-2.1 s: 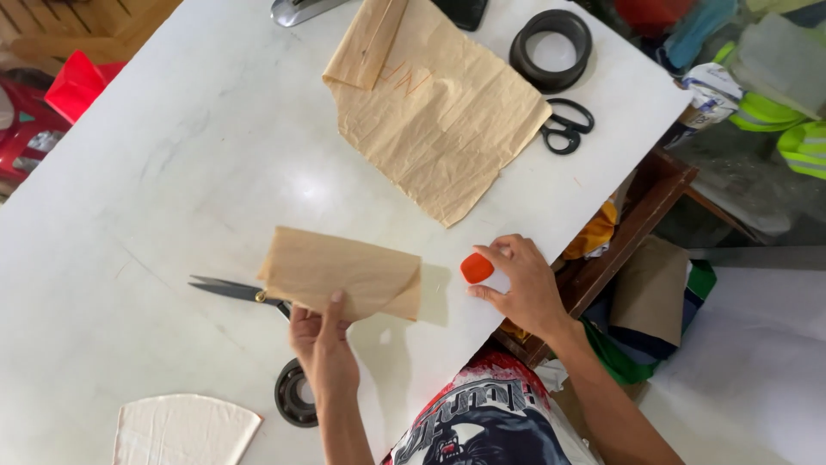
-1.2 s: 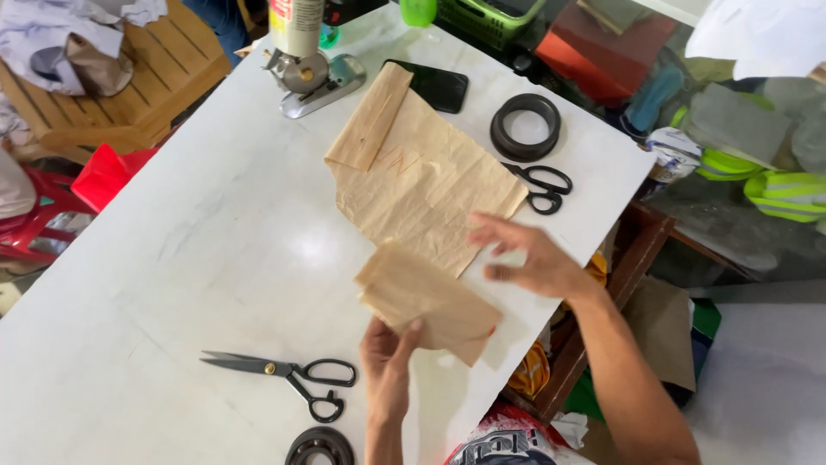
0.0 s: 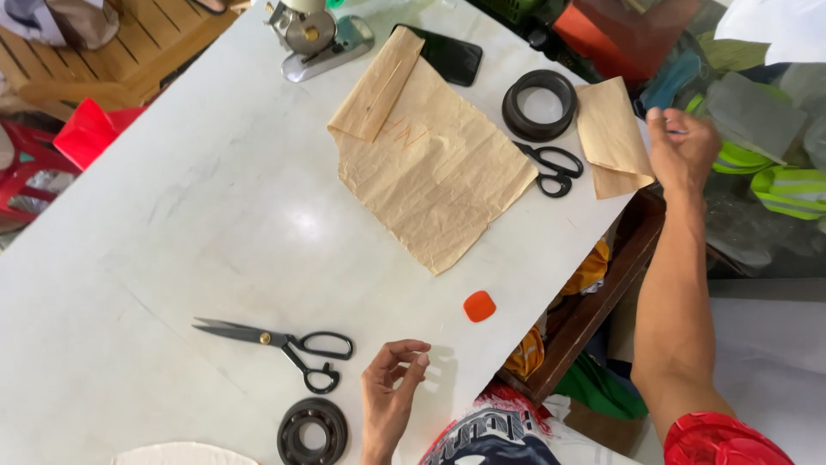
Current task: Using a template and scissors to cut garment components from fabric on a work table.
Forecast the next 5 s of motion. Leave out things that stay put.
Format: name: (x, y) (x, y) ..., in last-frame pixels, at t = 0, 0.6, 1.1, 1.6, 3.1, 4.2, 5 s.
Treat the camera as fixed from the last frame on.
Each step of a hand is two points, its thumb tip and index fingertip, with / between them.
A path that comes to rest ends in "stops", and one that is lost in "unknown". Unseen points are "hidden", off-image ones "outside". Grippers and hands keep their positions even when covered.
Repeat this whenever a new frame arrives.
small black scissors: (550, 167) (554, 162) (562, 147) (577, 151) hidden hidden hidden
black ball bearing weight: (312, 434) (312, 434) (312, 434) (312, 434) (312, 436) (310, 333) (310, 333)
curved pale pink cut fabric piece: (183, 456) (183, 456) (183, 456) (183, 456) (183, 456) outside outside
left hand: (423, 356)/(426, 350) (430, 363)/(433, 357) (441, 367)/(446, 360) (440, 373)/(444, 369) outside outside outside
right hand: (654, 109)/(662, 114) (565, 174)/(572, 147) (578, 169)/(572, 139) (602, 167)/(591, 142) outside/(275, 434) (185, 409)/(183, 396) (119, 464)/(130, 455)

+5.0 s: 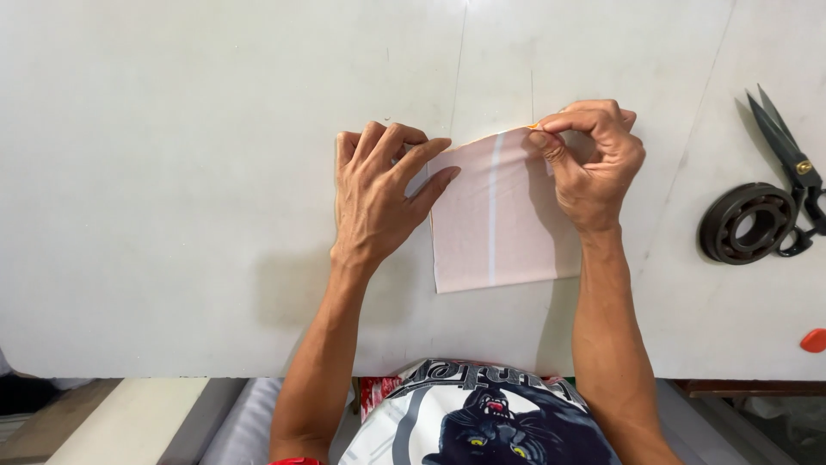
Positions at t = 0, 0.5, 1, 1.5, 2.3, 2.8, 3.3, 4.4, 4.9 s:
black ball bearing weight: (747, 223) (747, 223) (747, 223) (747, 223) (747, 223) (766, 223) (799, 246) stops
curved pale pink cut fabric piece: (503, 213) (516, 185) (550, 138) outside (806, 31) stops
orange and white striped fabric: (804, 371) (804, 371) (804, 371) (804, 371) (804, 371) (804, 371) (804, 371) outside hidden
left hand: (452, 162)/(448, 142) (433, 146)/(424, 133) (417, 133)/(413, 130) (419, 135)/(415, 131) (425, 134)/(422, 130) unknown
right hand: (531, 128)/(550, 134) (561, 94)/(580, 77) (479, 219)/(532, 139) outside (664, 298)/(755, 279) (702, 223)/(777, 187) outside outside unknown

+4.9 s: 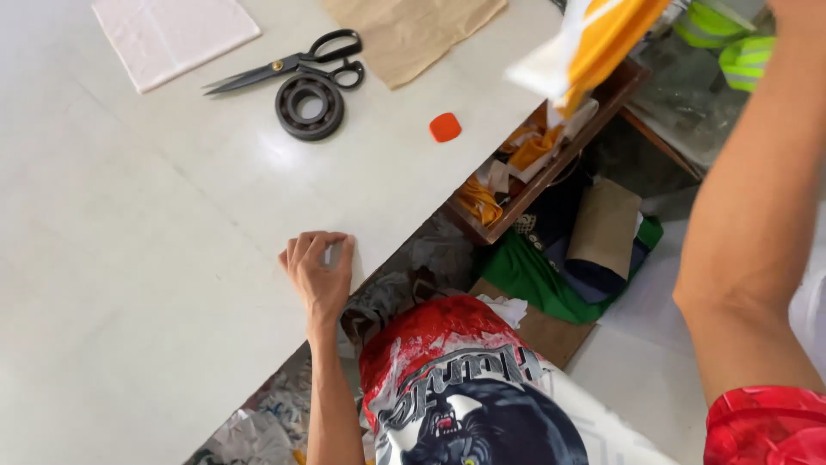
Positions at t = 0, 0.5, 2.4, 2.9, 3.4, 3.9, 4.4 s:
orange and white striped fabric: hidden hidden (249, 352) (149, 389) (91, 408) outside outside
left hand: (350, 240)/(344, 242) (330, 210)/(277, 171) outside/(162, 416) outside outside outside outside

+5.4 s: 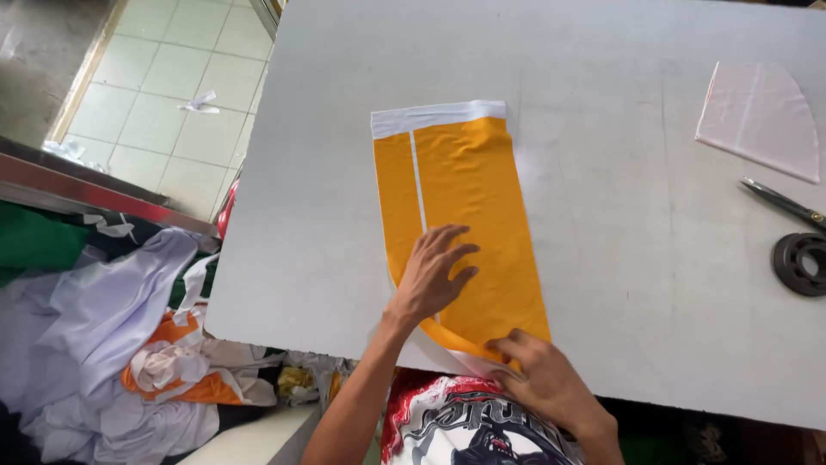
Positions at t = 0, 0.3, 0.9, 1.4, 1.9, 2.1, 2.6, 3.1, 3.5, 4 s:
orange and white striped fabric: (462, 232) (463, 241) (448, 232) (464, 226) (458, 236) (447, 227) (533, 290) (522, 287) (525, 286) (644, 200)
left hand: (473, 266)/(475, 249) (477, 339)/(488, 304) (420, 290)/(413, 300) (385, 253)/(373, 244) (410, 185)/(400, 174) (402, 182)/(393, 161) (455, 326)/(401, 296) (489, 220)/(467, 204) (486, 222)/(487, 196) (563, 188)/(542, 163)
right hand: (486, 377)/(487, 353) (498, 403)/(517, 389) (498, 190)/(459, 167) (483, 201)/(507, 167) (491, 169)/(506, 169) (513, 174)/(526, 153) (722, 310)/(746, 261) (593, 235)/(594, 212) (589, 235)/(595, 216) (753, 215)/(775, 206)

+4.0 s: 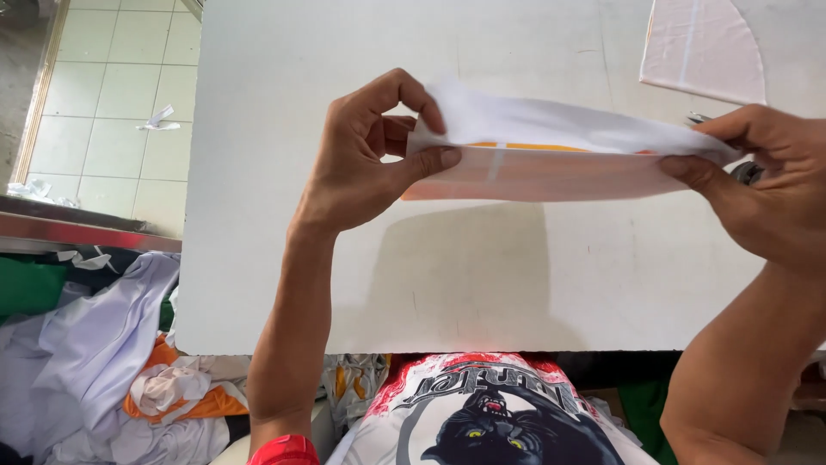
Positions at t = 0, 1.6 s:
orange and white striped fabric: (549, 155) (600, 153)
left hand: (458, 155)/(428, 133) (481, 107)/(423, 103)
right hand: (664, 153)/(683, 141) outside/(799, 201)

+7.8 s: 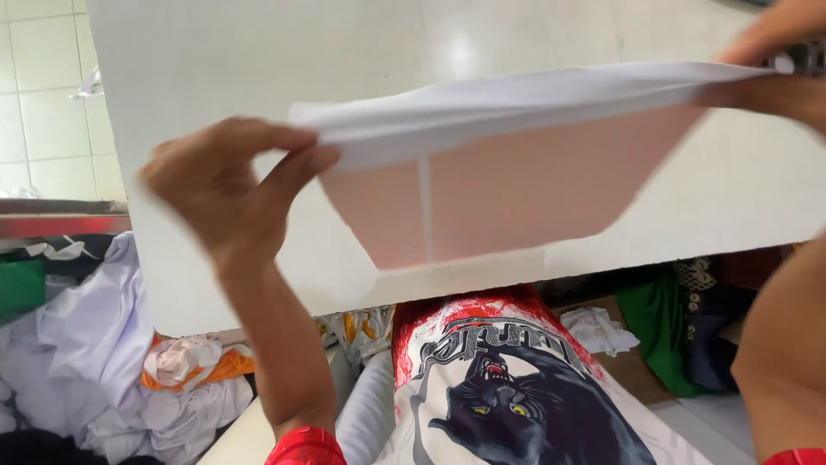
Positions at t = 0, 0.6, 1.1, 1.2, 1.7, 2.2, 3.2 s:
orange and white striped fabric: (503, 174) (454, 96) (449, 55) (449, 55) (458, 78) (456, 88) (456, 92)
left hand: (335, 136)/(300, 135) (379, 18)/(375, 15) outside outside (401, 162)/(366, 121) (406, 184)/(373, 148) (366, 172)/(354, 165)
right hand: (667, 86)/(686, 59) (523, 15)/outside outside (562, 5)/outside (529, 137)/(555, 109) (530, 156)/(559, 125) (556, 153)/(573, 137)

